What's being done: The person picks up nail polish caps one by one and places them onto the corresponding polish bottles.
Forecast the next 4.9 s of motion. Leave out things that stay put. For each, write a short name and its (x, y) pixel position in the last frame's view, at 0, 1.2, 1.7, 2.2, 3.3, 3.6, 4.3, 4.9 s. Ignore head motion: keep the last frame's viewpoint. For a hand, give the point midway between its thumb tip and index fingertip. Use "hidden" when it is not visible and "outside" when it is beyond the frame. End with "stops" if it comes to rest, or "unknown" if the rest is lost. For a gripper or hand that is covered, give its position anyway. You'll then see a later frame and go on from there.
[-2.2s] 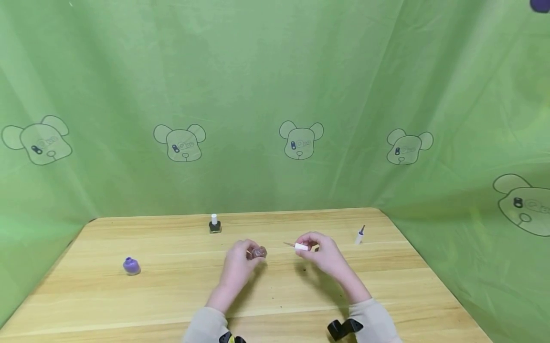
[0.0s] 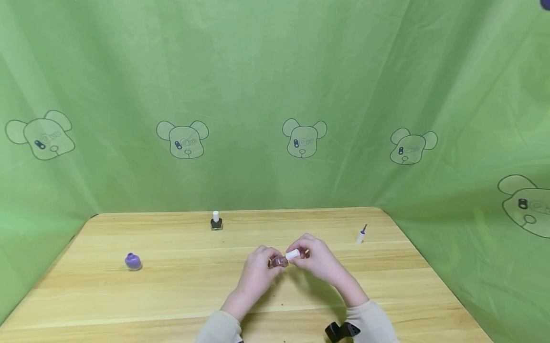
right hand: (302, 256) (298, 248) (296, 244) (300, 247) (294, 244) stops

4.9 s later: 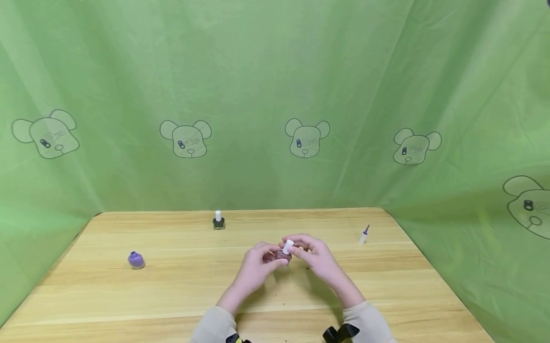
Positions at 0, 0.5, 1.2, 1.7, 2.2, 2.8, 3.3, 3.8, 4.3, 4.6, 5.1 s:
mauve nail polish bottle: (283, 256) (284, 255) (283, 252) (279, 244) (276, 233) (274, 223) (277, 219) (272, 220) (267, 222) stops
white cap with mauve brush: (288, 246) (289, 245) (288, 244) (283, 234) (280, 224) (277, 215) (279, 209) (275, 211) (268, 215) stops
left hand: (298, 254) (299, 254) (298, 253) (295, 243) (292, 232) (290, 223) (292, 217) (288, 217) (281, 221) stops
right hand: (298, 242) (300, 243) (301, 240) (314, 231) (333, 221) (351, 216) (362, 215) (374, 215) (382, 217) (389, 219) (393, 223)

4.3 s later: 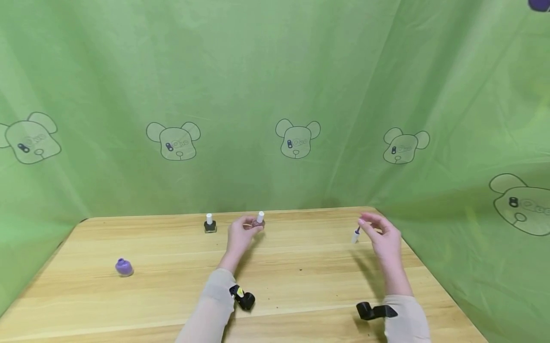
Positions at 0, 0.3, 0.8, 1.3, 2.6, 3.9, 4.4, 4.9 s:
left hand: (274, 222) (271, 225) (270, 224) (272, 223) (271, 222) (262, 225) (257, 224) (244, 230)
right hand: (374, 216) (380, 218) (384, 222) (377, 230) (367, 235) stops

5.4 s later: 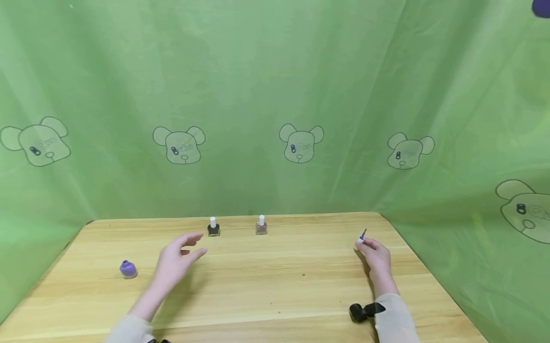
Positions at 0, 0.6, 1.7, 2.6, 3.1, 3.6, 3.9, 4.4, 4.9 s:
purple nail polish bottle: (128, 269) (128, 269) (128, 269) (127, 268) (128, 269) (131, 271) (138, 267) (158, 258) (181, 255)
white cap with purple brush: (360, 241) (359, 242) (343, 246) (329, 254) (326, 257) (324, 258) (322, 259) (315, 258) (306, 254)
left hand: (219, 240) (199, 249) (161, 247) (147, 262) (146, 265) (149, 266) (155, 264) (176, 256) (199, 253)
right hand: (371, 241) (370, 242) (351, 245) (339, 253) (336, 256) (334, 257) (331, 258) (325, 256) (316, 254)

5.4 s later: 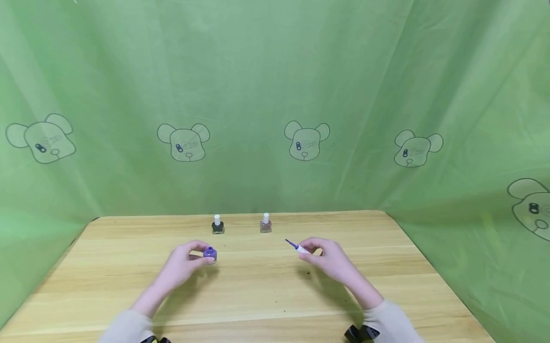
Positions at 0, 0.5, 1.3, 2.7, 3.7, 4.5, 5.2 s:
purple nail polish bottle: (210, 254) (230, 254) (250, 256) (258, 263) (263, 271) stops
white cap with purple brush: (302, 251) (294, 250) (287, 251) (285, 255) (278, 265) (273, 254) (273, 256)
left hand: (227, 253) (247, 254) (268, 256) (275, 263) (282, 271) (281, 265) (283, 267)
right hand: (312, 251) (303, 250) (295, 252) (291, 256) (284, 267) (285, 250) (284, 254)

